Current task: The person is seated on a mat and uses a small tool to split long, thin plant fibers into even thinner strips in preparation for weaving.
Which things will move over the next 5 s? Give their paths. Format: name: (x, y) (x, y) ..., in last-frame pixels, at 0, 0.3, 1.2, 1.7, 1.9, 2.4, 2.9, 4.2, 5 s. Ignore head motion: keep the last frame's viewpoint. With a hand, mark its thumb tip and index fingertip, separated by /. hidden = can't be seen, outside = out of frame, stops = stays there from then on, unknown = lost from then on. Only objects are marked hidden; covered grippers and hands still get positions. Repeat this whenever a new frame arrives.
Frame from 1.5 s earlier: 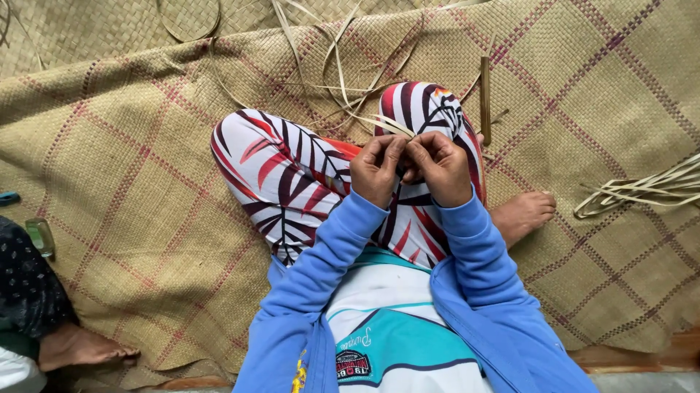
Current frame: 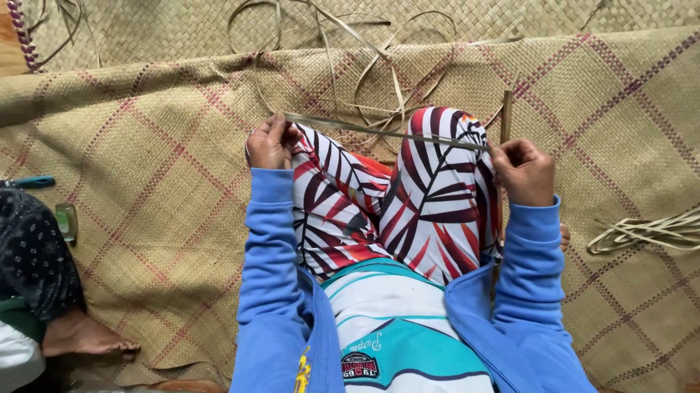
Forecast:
long pale plant fiber strip: (366, 129) (368, 122) (326, 124) (222, 150) (159, 144) (377, 119) (368, 121) (395, 160) (376, 171)
thin curly fiber strip: hidden hidden hidden (640, 148) (626, 122) outside stops
left hand: (276, 114)/(280, 119) (249, 117)/(255, 118) (195, 138)/(202, 140) (123, 194)/(130, 187) (84, 193)/(79, 183) (379, 126)/(381, 119) (417, 136)/(415, 129) (448, 151)/(451, 146) (447, 160)/(448, 157)
right hand: (498, 150)/(499, 153) (536, 138)/(538, 141) (573, 127)/(575, 132) (663, 173)/(666, 177) outside (469, 89)/(480, 73) (426, 130)/(424, 124) (455, 145)/(452, 148) (457, 159)/(456, 159)

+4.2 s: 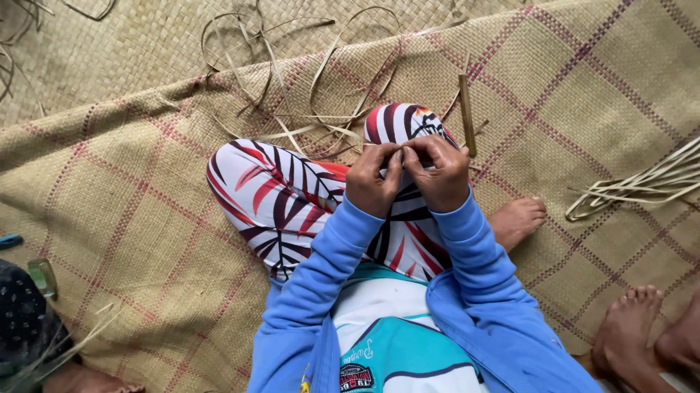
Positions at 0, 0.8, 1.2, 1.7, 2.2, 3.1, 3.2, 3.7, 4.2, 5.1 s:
long pale plant fiber strip: (350, 169) (336, 181) (323, 169) (321, 170) (319, 170) (402, 152) (397, 152) (402, 146) (406, 146) (466, 213)
left hand: (399, 152)/(401, 147) (404, 159)/(406, 155) (401, 163)/(401, 161) (401, 165)/(400, 165) (403, 163)/(402, 161) (395, 158)/(395, 152) (396, 159)/(393, 153) (398, 158)/(398, 156) (393, 150)/(394, 148) (345, 134)/(350, 137)
right hand: (407, 145)/(404, 148) (412, 158)/(410, 157) (406, 166)/(405, 163) (407, 165)/(407, 165) (414, 161)/(416, 163) (402, 180)/(401, 173) (402, 181)/(401, 171) (408, 155)/(409, 155) (411, 154)/(413, 157) (572, 243)/(571, 237)

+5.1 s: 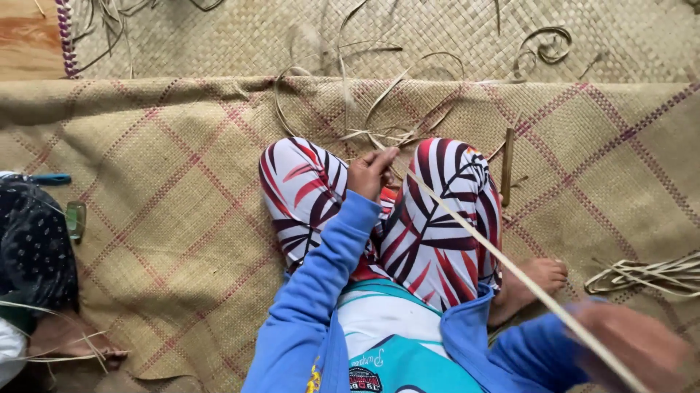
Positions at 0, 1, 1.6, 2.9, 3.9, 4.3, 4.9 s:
long pale plant fiber strip: (492, 251) (442, 196) (443, 198) (387, 154) (346, 163) (357, 162) (357, 153)
left hand: (391, 154)/(394, 158) (404, 183)/(413, 188) (385, 179)/(398, 188) (154, 168)/(154, 151) unknown
right hand: (591, 303)/(590, 297) (509, 189)/(483, 181) (564, 207)/(531, 172) (563, 158)/(558, 149) (584, 168)/(579, 163) (601, 166)/(596, 161) (668, 206)/(699, 204)

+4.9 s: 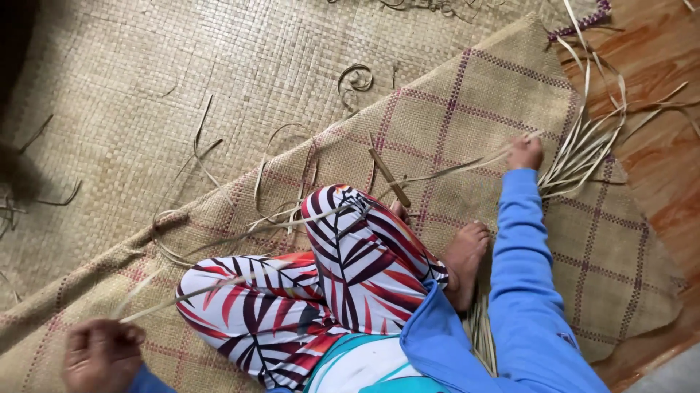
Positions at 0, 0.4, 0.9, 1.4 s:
long pale plant fiber strip: (262, 246) (333, 226) (350, 256) (352, 263)
left hand: (105, 325)/(106, 325) (335, 285)/(340, 268) (341, 268)/(344, 256) (342, 290)/(337, 272)
right hand: (518, 142)/(533, 130) (356, 281)/(347, 267) (360, 268)/(356, 258) (350, 292)/(350, 282)

